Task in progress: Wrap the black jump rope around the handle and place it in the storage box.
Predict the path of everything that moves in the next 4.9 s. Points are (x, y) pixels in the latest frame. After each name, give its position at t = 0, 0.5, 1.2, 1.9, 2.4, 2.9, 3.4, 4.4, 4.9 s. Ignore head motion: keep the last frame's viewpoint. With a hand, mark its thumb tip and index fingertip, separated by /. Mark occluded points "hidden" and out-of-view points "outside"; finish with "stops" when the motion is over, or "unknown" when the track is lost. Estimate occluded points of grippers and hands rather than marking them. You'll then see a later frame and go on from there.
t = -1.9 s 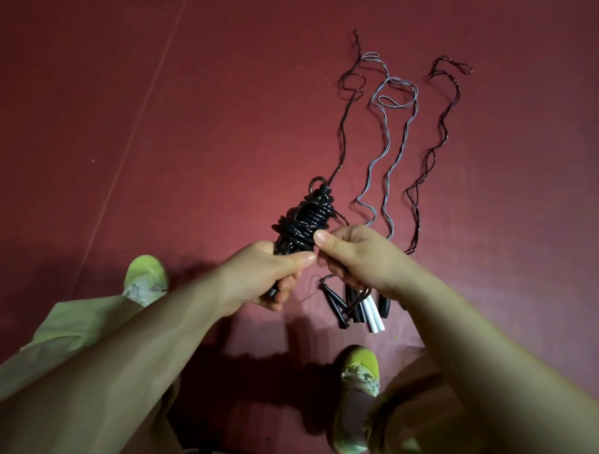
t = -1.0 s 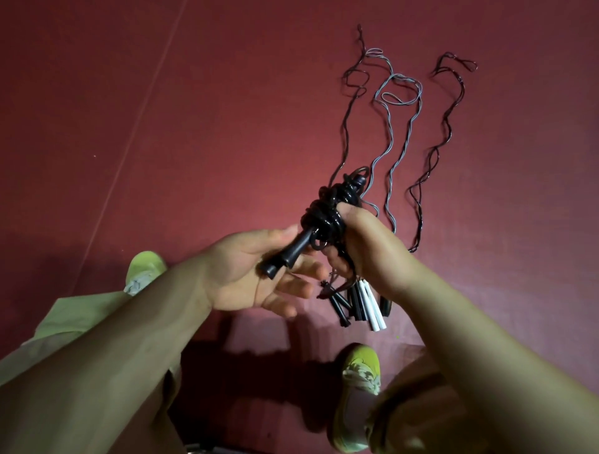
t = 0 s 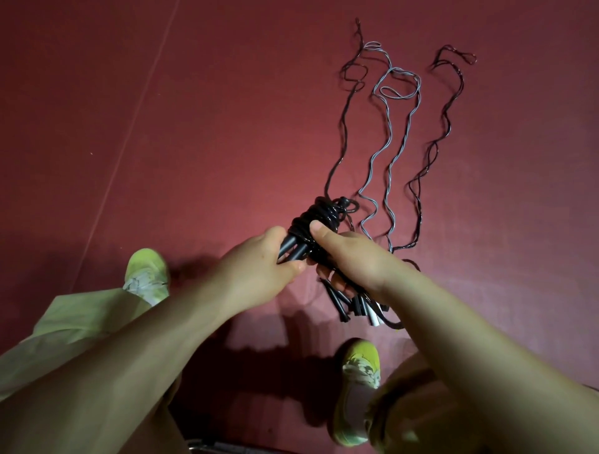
black jump rope: (312, 229) (318, 206) (311, 224) (315, 225) (313, 228) (311, 224) (306, 220) (311, 241) (323, 247)
left hand: (303, 258)/(286, 254) (282, 199)/(311, 249) (295, 224)/(292, 263) (322, 251)/(302, 260) (285, 199)/(324, 283) (287, 199)/(307, 266) (292, 198)/(293, 256) (327, 264)/(284, 250) (299, 212)/(340, 288)
right hand: (309, 219)/(307, 262) (326, 204)/(325, 243) (324, 210)/(326, 270) (325, 214)/(321, 238) (317, 215)/(318, 251) (321, 220)/(321, 244) (317, 214)/(319, 251) (310, 215)/(306, 250) (326, 229)/(316, 268)

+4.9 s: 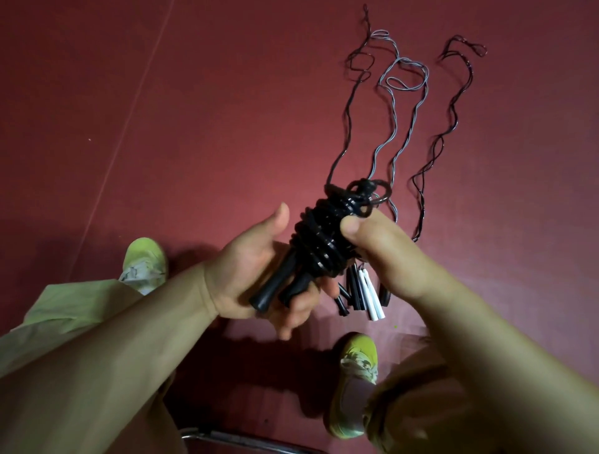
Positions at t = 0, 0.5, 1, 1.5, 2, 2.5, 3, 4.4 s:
black jump rope: (324, 239) (322, 237) (319, 226) (293, 217) (286, 213) (300, 218) (303, 236) (319, 260)
left hand: (300, 202)/(341, 282) (315, 213)/(314, 281) (318, 232)/(328, 241) (311, 235)/(297, 193) (304, 227)/(289, 210) (302, 221)/(294, 202) (311, 254)/(317, 221) (309, 281)/(338, 219)
right hand: (328, 220)/(317, 260) (323, 227)/(341, 259) (322, 219)/(352, 243) (333, 257)/(330, 250) (335, 202)/(347, 215) (345, 211)/(328, 207) (342, 200)/(334, 194) (330, 228)/(334, 234)

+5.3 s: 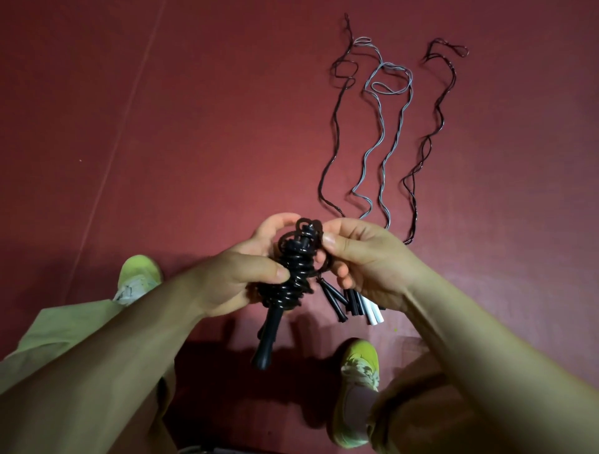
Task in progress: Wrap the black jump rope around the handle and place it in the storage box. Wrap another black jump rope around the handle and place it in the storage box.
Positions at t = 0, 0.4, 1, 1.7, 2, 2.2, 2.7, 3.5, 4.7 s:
black jump rope: (291, 273) (307, 265) (509, 259) (515, 408) (484, 376) (493, 367) (490, 369) (490, 369) hidden
black jump rope: (333, 297) (333, 297) (333, 297) (333, 297) (333, 297) (333, 297) (333, 297) (330, 297) (323, 260)
left hand: (287, 283)/(311, 229) (306, 275)/(323, 217) (552, 257)/(515, 234) (531, 357)/(515, 359) (506, 345)/(493, 348) (498, 325)/(484, 328) (377, 260)/(382, 263) (314, 253)/(317, 258) (366, 282)/(345, 275)
right hand: (319, 241)/(310, 242) (336, 226)/(342, 236) (574, 266)/(523, 266) (537, 408)/(510, 409) (513, 379)/(490, 383) (518, 359)/(507, 361) (406, 280)/(402, 279) (338, 253)/(337, 263) (406, 212)/(394, 224)

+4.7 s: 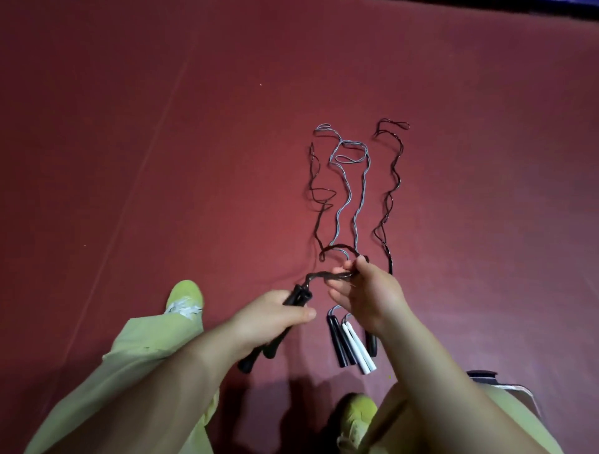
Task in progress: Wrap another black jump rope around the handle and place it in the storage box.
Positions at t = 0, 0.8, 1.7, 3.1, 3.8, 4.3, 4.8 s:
black jump rope: (292, 304) (289, 295) (275, 273) (297, 273) (313, 295) (335, 299) (309, 279)
left hand: (322, 315)/(306, 312) (319, 295)/(311, 294) (293, 278)/(302, 262) (313, 270)/(313, 257) (326, 308)/(322, 304) (346, 299)/(340, 308) (326, 282)/(327, 281)
right hand: (353, 256)/(343, 266) (312, 253)/(326, 281) (315, 273)/(312, 290) (309, 266)/(332, 278) (332, 297)/(336, 297) (321, 270)/(340, 276) (323, 270)/(313, 277)

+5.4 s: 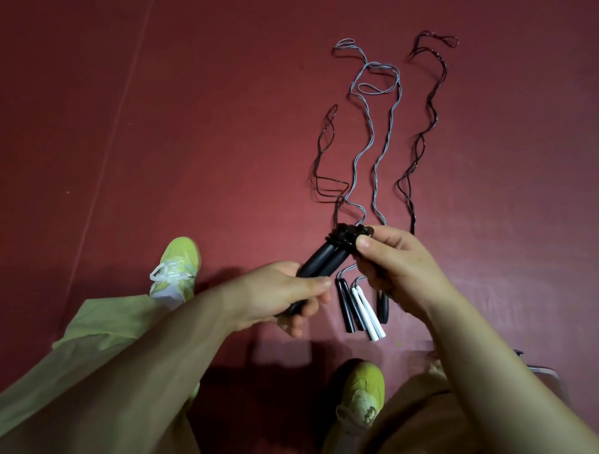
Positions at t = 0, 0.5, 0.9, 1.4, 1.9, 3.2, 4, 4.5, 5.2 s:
black jump rope: (335, 250) (309, 235) (318, 272) (354, 294) (321, 237) (325, 248) (331, 240) (321, 262) (336, 251)
left hand: (332, 282)/(330, 300) (313, 257)/(306, 271) (312, 293)/(302, 301) (357, 332)/(330, 332) (325, 261)/(317, 274) (315, 260)/(289, 259) (328, 251)/(322, 291) (314, 270)/(286, 283) (327, 249)/(341, 295)
right hand: (350, 242)/(348, 254) (326, 250)/(327, 277) (311, 309)/(352, 314) (336, 250)/(344, 271) (329, 237)/(333, 266) (327, 232)/(325, 272) (340, 224)/(344, 259) (321, 242)/(316, 279) (331, 259)/(319, 264)

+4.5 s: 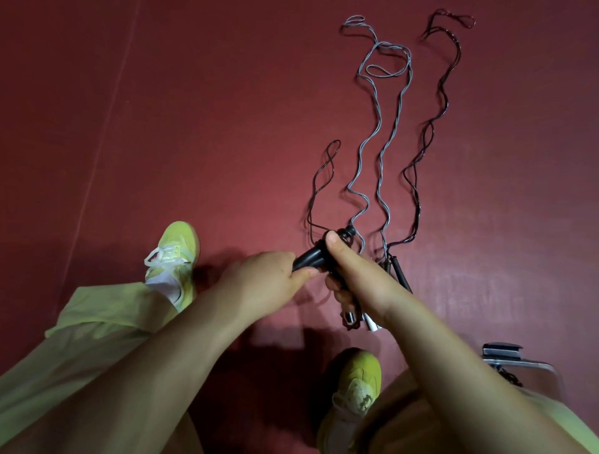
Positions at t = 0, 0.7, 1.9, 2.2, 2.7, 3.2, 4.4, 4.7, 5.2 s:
black jump rope: (324, 253) (341, 242) (324, 243) (330, 240) (341, 227) (327, 230) (331, 231) (327, 234) (327, 239)
left hand: (316, 261)/(286, 274) (331, 241)/(344, 288) (309, 244)/(290, 260) (320, 253)/(302, 258) (312, 224)/(331, 278) (303, 233)/(302, 275) (314, 232)/(328, 286) (311, 237)/(314, 283) (316, 248)/(288, 270)
right hand: (324, 232)/(318, 270) (335, 252)/(322, 255) (325, 224)/(317, 271) (331, 230)/(328, 259) (340, 221)/(332, 253) (330, 231)/(330, 270) (337, 217)/(337, 261) (332, 227)/(345, 271) (324, 226)/(317, 269)

